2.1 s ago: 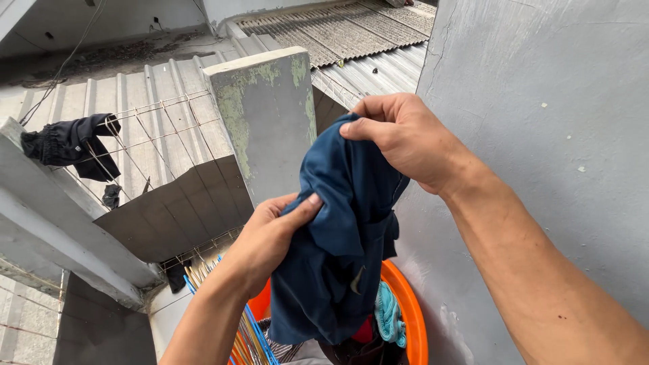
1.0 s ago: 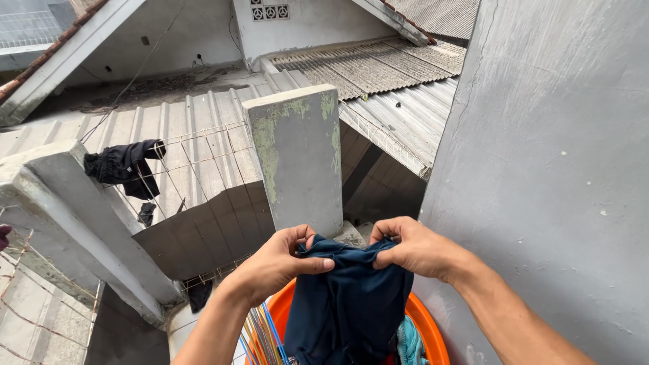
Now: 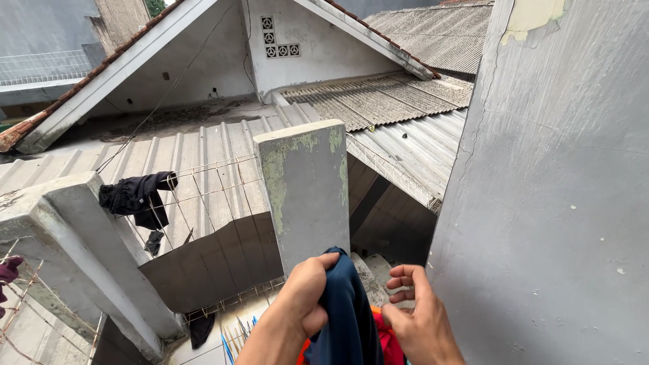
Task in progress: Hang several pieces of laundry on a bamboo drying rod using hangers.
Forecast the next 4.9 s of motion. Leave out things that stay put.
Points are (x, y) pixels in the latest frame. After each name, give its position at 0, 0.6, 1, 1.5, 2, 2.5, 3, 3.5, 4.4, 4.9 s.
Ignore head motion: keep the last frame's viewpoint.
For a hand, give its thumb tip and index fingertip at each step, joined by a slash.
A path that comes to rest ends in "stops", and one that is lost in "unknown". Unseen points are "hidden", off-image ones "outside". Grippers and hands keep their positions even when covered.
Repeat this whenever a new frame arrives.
navy blue Nike shirt: (345, 314) (374, 361) outside (375, 337) (367, 330) (351, 338) (340, 348) (366, 357) (366, 363) outside
left hand: (335, 255)/(349, 271) (353, 319)/(335, 324) (361, 308)/(369, 296) (313, 254)/(314, 248) (323, 289)/(342, 283) (332, 329)/(356, 305) (317, 307)/(317, 299) (327, 332)/(292, 324) (322, 324)/(313, 321) (322, 340)/(313, 336)
right hand: (381, 301)/(398, 280) (393, 290)/(391, 280) (396, 329)/(376, 308) (394, 269)/(388, 280) (362, 234)/(357, 236) (372, 284)/(366, 254) (366, 335)/(361, 328) (382, 264)/(373, 264) outside outside

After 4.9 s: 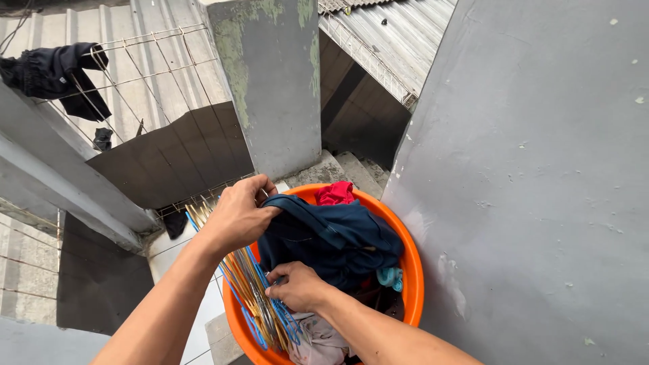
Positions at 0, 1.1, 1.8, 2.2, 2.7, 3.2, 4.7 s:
blue wire hanger: hidden (276, 263) (219, 285) (180, 288) (194, 296) (181, 297) (214, 294)
left hand: (280, 206)/(271, 204) (274, 206)/(269, 201) (275, 206)/(269, 201) (274, 186)/(274, 184) (293, 190)/(291, 185) (289, 198)/(287, 194) (284, 213)/(279, 207)
right hand: (268, 293)/(268, 286) (280, 267)/(283, 267) (236, 309)/(248, 305) (241, 229)/(248, 244) (236, 246)/(237, 269) (235, 238)/(241, 258) (249, 255)/(251, 267)

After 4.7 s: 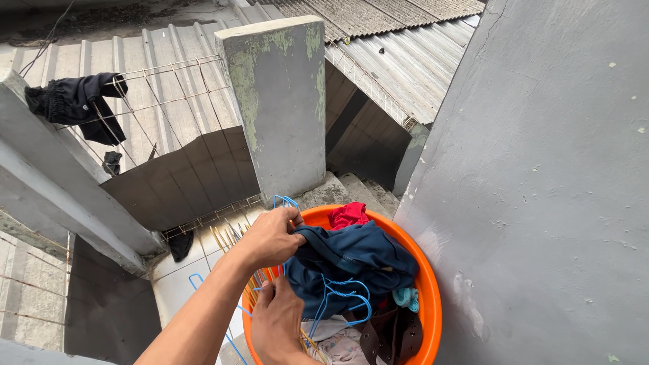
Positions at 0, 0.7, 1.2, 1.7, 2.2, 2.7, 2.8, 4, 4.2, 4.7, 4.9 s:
navy blue Nike shirt: (350, 264) (352, 271) (355, 267) (347, 262) (324, 271) (340, 262) (342, 260) (359, 199) (331, 188) (350, 190) (320, 181)
blue wire hanger: (231, 319) (201, 335) (228, 344) (250, 316) (361, 332) (409, 243) (410, 238) (389, 125) (368, 119) (344, 114) (323, 106)
left hand: (301, 237)/(296, 231) (314, 241)/(305, 236) (306, 241)/(300, 236) (302, 236)/(295, 232) (309, 220)/(312, 214) (316, 178)/(317, 179) (319, 175)/(316, 171) (337, 105)/(330, 113) (327, 90)/(321, 112) (311, 76)/(311, 94) (283, 73)/(282, 82)
right hand: (266, 279)/(267, 291) (231, 291)/(234, 305) (237, 291)/(235, 311) (258, 292)/(260, 312) (357, 233)/(364, 261) (432, 139)/(431, 171) (434, 132)/(434, 167) outside/(390, 33) (418, 117)/(392, 111) (376, 156)/(380, 152) (403, 196)/(394, 171)

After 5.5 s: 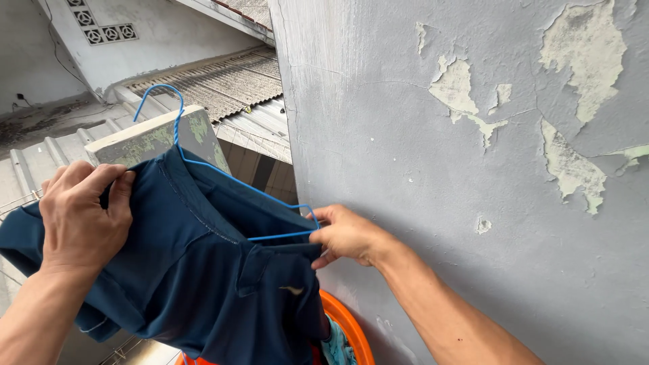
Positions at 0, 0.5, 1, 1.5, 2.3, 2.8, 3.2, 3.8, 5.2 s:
navy blue Nike shirt: (198, 264) (198, 263) (191, 215) (164, 191) (105, 127) (59, 61) (63, 96) outside hidden
blue wire hanger: (188, 182) (185, 168) (158, 110) (169, 94) outside outside outside outside hidden
left hand: (132, 177)/(125, 181) (132, 175)/(128, 173) (89, 121)/(102, 122) (8, 79)/(23, 86) outside outside outside outside unknown
right hand: (305, 250)/(291, 240) (250, 204)/(236, 190) (173, 94)/(173, 99) (143, 30)/(149, 57) outside outside outside outside unknown

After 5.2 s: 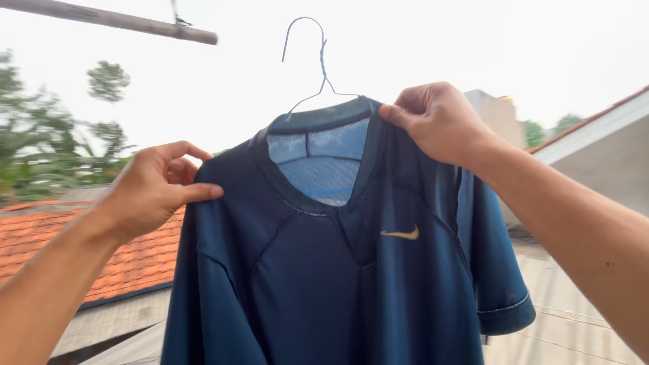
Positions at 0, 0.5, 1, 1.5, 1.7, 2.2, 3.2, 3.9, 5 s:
navy blue Nike shirt: (335, 253) (234, 286) (77, 284) outside outside outside outside outside outside
blue wire hanger: (324, 112) (210, 133) (65, 129) outside outside hidden outside outside outside
left hand: (221, 195)/(219, 169) (84, 174)/(99, 183) outside outside unknown
right hand: (384, 108)/(391, 118) (278, 137)/(286, 143) (167, 88)/(175, 109) (69, 144)/(74, 162) outside outside outside outside outside

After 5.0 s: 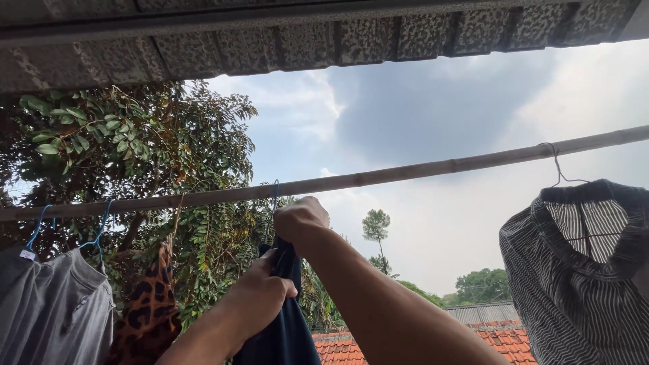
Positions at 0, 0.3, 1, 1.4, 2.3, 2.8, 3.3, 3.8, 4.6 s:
navy blue Nike shirt: (279, 319) (270, 325) (273, 354) outside hidden hidden hidden hidden hidden
blue wire hanger: (274, 223) (266, 225) (279, 231) (268, 243) hidden hidden hidden hidden hidden
left hand: (294, 289)/(292, 267) (279, 300)/(284, 284) (281, 308)/(278, 281) (290, 255)/(264, 211) unknown
right hand: (282, 216)/(284, 228) (270, 223)/(273, 235) (269, 235)/(274, 246) (311, 212)/(323, 249) unknown

